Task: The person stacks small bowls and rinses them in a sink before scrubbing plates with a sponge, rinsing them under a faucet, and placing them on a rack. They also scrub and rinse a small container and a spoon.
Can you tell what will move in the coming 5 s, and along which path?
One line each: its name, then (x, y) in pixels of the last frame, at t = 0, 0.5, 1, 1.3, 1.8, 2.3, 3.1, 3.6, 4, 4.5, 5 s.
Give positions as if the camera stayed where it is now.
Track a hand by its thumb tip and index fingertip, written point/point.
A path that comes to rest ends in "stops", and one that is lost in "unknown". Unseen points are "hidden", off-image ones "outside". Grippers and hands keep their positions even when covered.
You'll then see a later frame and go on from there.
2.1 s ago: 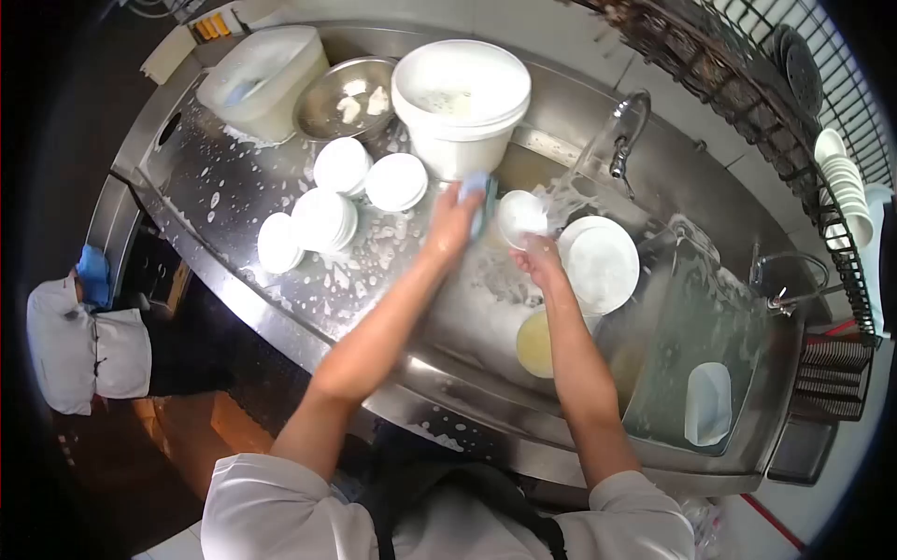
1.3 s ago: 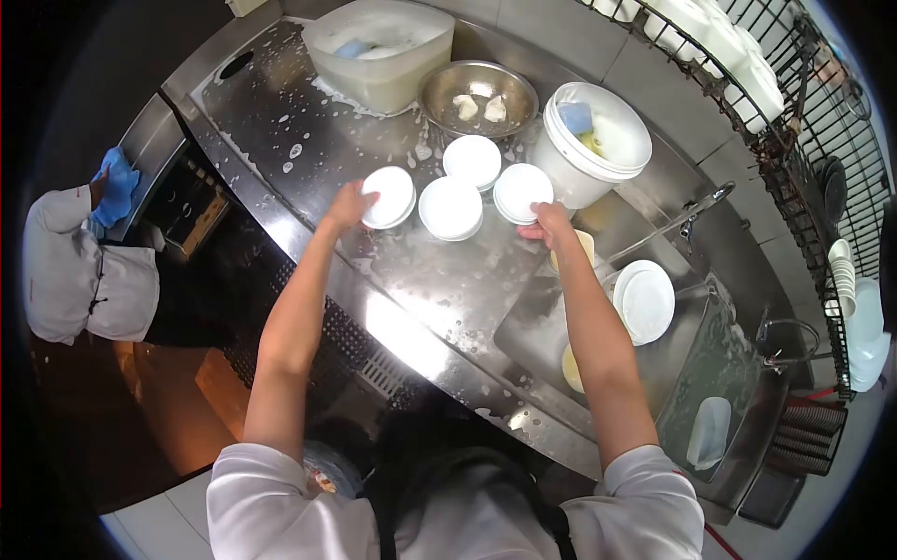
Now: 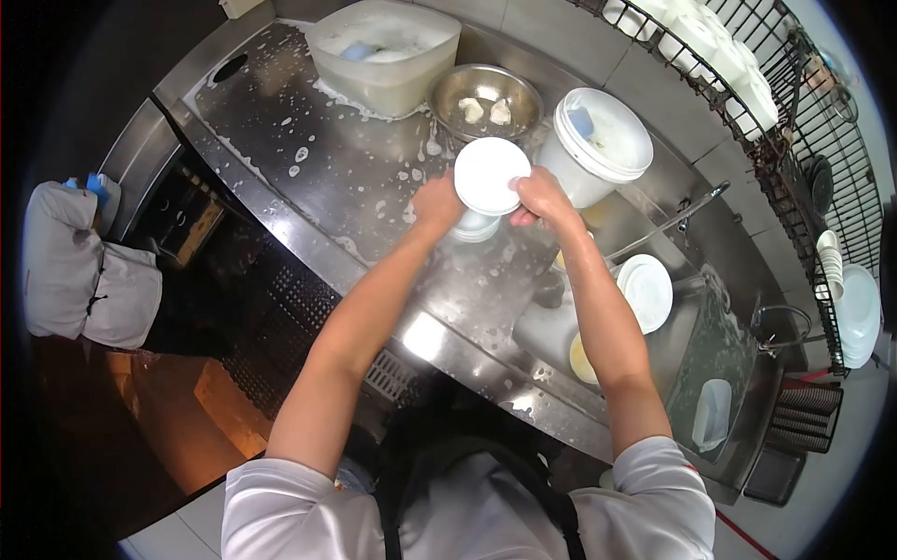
stack of small white bowls: (475, 224) (475, 224) (472, 203) (473, 201) (480, 181) (443, 196) (680, 351) (666, 407) (644, 421) (682, 432) (682, 436)
short stack of white bowls: (487, 162) (487, 162) (489, 159) (519, 153) (483, 158) hidden hidden hidden hidden hidden hidden
left hand: (468, 195)/(451, 182) (444, 165)/(445, 167) (454, 181)/(455, 179) (459, 179)/(461, 177) (468, 146)/(466, 146) (429, 189)/(441, 189) (678, 333)/(687, 335) (675, 400)/(675, 399) (646, 396)/(639, 397) (710, 417)/(702, 418) (700, 409)/(688, 411)
right hand: (515, 182)/(512, 190) (510, 187)/(512, 197) (499, 170)/(503, 173) (529, 166)/(524, 166) (507, 162)/(505, 166) (480, 183)/(478, 196) (729, 364)/(722, 355) (693, 401)/(683, 398) (680, 425)/(678, 415) (707, 433)/(695, 423) (710, 430)/(698, 430)

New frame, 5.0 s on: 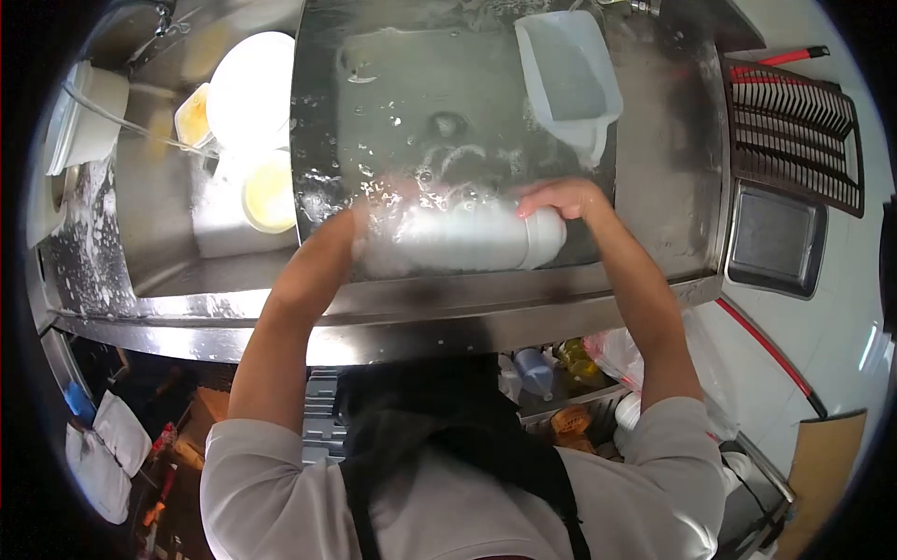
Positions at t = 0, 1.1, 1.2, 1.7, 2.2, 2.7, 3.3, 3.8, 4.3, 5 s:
stack of small white bowls: (474, 232) (468, 237) (461, 236) (458, 235) (451, 241) (453, 235) (477, 234) (481, 233) (479, 235) (497, 235)
left hand: (425, 186)/(434, 191) (403, 182)/(418, 189) (404, 182)/(419, 189) (395, 186)/(413, 194) (404, 216)/(418, 215) (400, 220)/(415, 214) (425, 198)/(436, 209) (421, 199)/(433, 208) (455, 197)/(462, 202) (456, 197)/(463, 201)
right hand: (516, 208)/(503, 210) (499, 208)/(488, 197) (498, 212)/(482, 201) (494, 208)/(473, 199) (482, 196)/(472, 193) (483, 200)/(472, 200) (518, 217)/(499, 209) (528, 213)/(506, 212) (528, 205)/(523, 206) (550, 208)/(531, 211)

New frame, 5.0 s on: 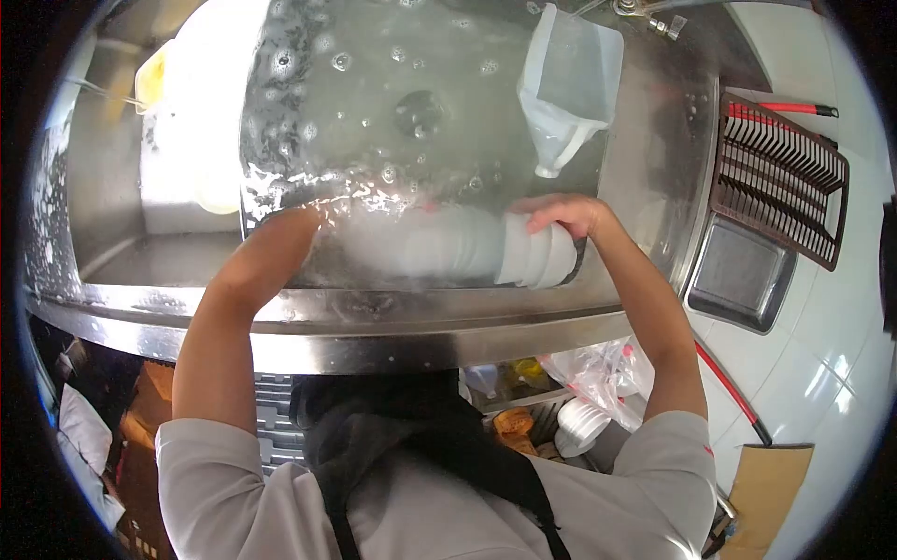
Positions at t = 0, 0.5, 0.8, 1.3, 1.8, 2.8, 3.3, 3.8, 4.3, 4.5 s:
stack of small white bowls: (465, 245) (425, 238) (409, 241) (403, 232) (412, 229) (77, 271) hidden hidden hidden hidden
left hand: (426, 199)/(431, 202) (392, 198)/(401, 201) (377, 204)/(382, 205) (312, 215)/(345, 215) (364, 220)/(378, 210) unknown
right hand: (528, 226)/(505, 223) (474, 201)/(472, 204) (469, 208)/(461, 201) (441, 193)/(431, 193) (464, 196)/(446, 205) (234, 482)/(213, 242) unknown

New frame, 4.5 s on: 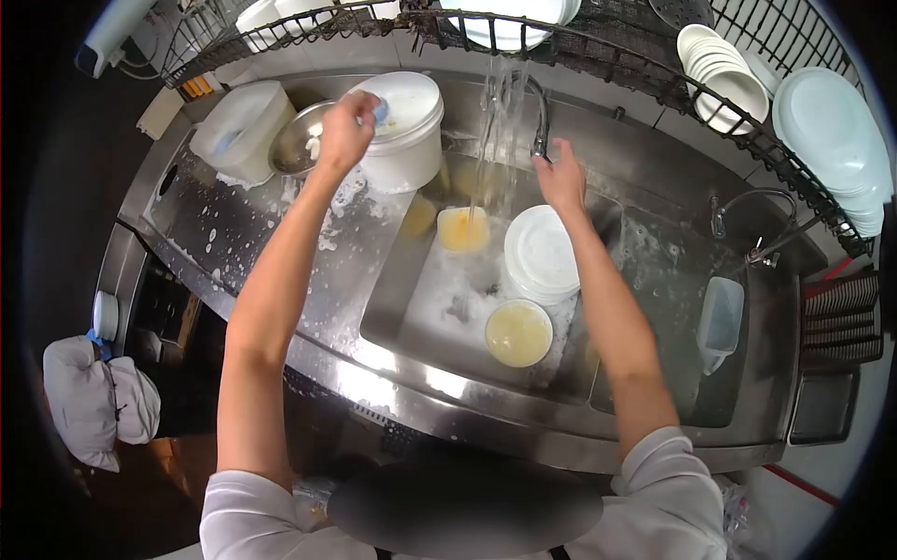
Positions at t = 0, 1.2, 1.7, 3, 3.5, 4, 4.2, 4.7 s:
blue and green sponge: (378, 109) hidden (395, 85) (552, 244) (566, 298) (533, 339) (536, 337) (466, 257)
curved chrome faucet spout: (537, 95) (565, 91) stops
round white plate: (542, 248) (548, 244) (550, 248) (599, 263) (652, 318) (757, 345) hidden (835, 133)
left hand: (368, 111)/(373, 103) (396, 130)/(394, 114) (401, 93)/(390, 74) (565, 252)/(566, 244) (580, 300)/(574, 291) (548, 342)/(542, 328) (551, 341)/(544, 325) (481, 272)/(474, 247)
right hand: (540, 161)/(550, 151) (561, 280)/(583, 286) (566, 276)/(565, 282) (603, 285)/(598, 278) (665, 337)/(660, 334) (773, 359)/(772, 363) unknown

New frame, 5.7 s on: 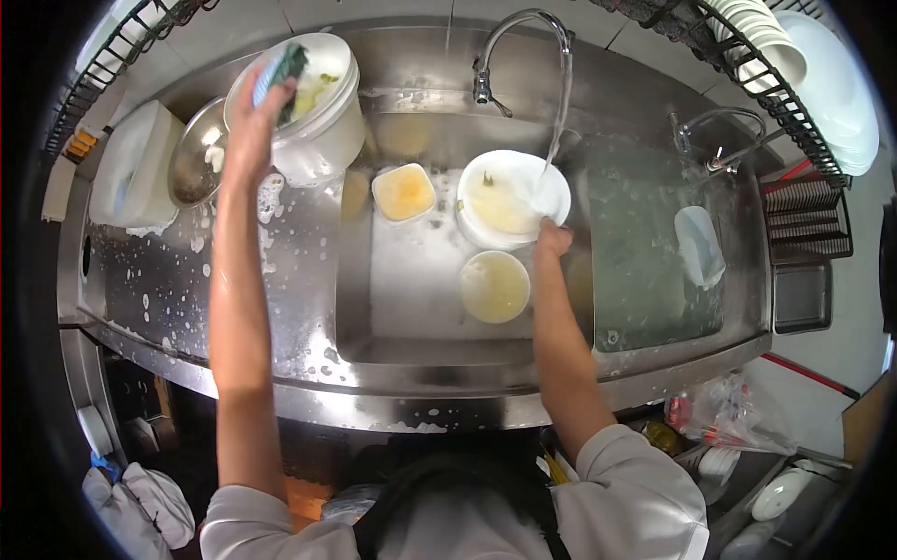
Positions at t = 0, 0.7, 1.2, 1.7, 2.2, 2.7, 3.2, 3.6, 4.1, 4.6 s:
blue and green sponge: (280, 77) (535, 228) (502, 172) (447, 236) (397, 245) (309, 244) (289, 270) (249, 236) (191, 177) hidden
round white plate: (513, 196) (518, 208) (502, 246) (487, 185) (449, 194) (389, 211) (338, 241) (304, 294) (296, 253) (274, 251)
left hand: (292, 80)/(284, 66) (532, 230)/(538, 216) (513, 180)/(495, 159) (468, 230)/(463, 223) (419, 238)/(409, 229) (336, 245)/(333, 239) (309, 278)/(304, 259) (237, 301)/(266, 272) (183, 163)/(194, 147) (305, 113)/(294, 109)
right hand: (543, 219)/(556, 222) (569, 206)/(558, 226) (557, 221)/(555, 232) (532, 215)/(524, 214) (492, 222)/(493, 213) (422, 215)/(428, 200) (368, 261)/(369, 247) (343, 284)/(350, 277) (340, 244)/(351, 246) (534, 224)/(555, 226)

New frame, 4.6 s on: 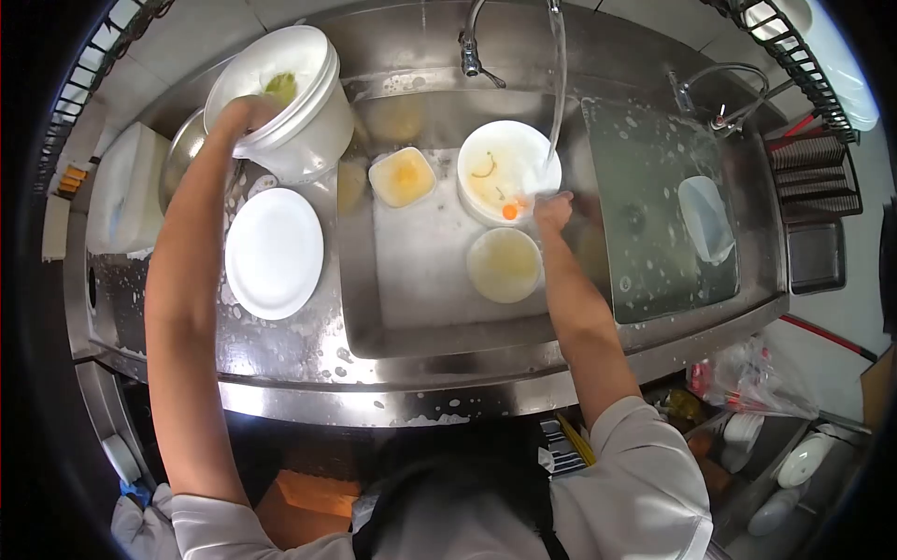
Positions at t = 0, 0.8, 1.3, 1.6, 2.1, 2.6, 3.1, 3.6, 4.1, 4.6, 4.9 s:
blue and green sponge: hidden hidden (492, 173) (531, 183) (531, 174) (464, 168) (387, 224) (319, 215) (244, 206) (169, 200) hidden
round white plate: (509, 169) (534, 152) (531, 170) (507, 204) (514, 209) (535, 184) (469, 200) (409, 220) (344, 288) (268, 255) (269, 254)
left hand: (287, 109)/(276, 107) (301, 117)/(299, 107) (499, 188)/(491, 147) (538, 198)/(540, 176) (542, 191)/(534, 175) (503, 168)/(488, 166) (429, 225)/(419, 218) (375, 257)/(370, 240) (289, 314)/(301, 282) (169, 200)/(167, 175) (288, 120)/(284, 109)
right hand: (540, 197)/(561, 197) (565, 164)/(567, 156) (582, 183)/(572, 185) (568, 196)/(554, 208) (576, 182)/(565, 202) (588, 183)/(579, 183) (518, 205)/(501, 197) (449, 221)/(451, 207) (380, 254)/(386, 250) (325, 224)/(333, 225) (529, 203)/(548, 204)

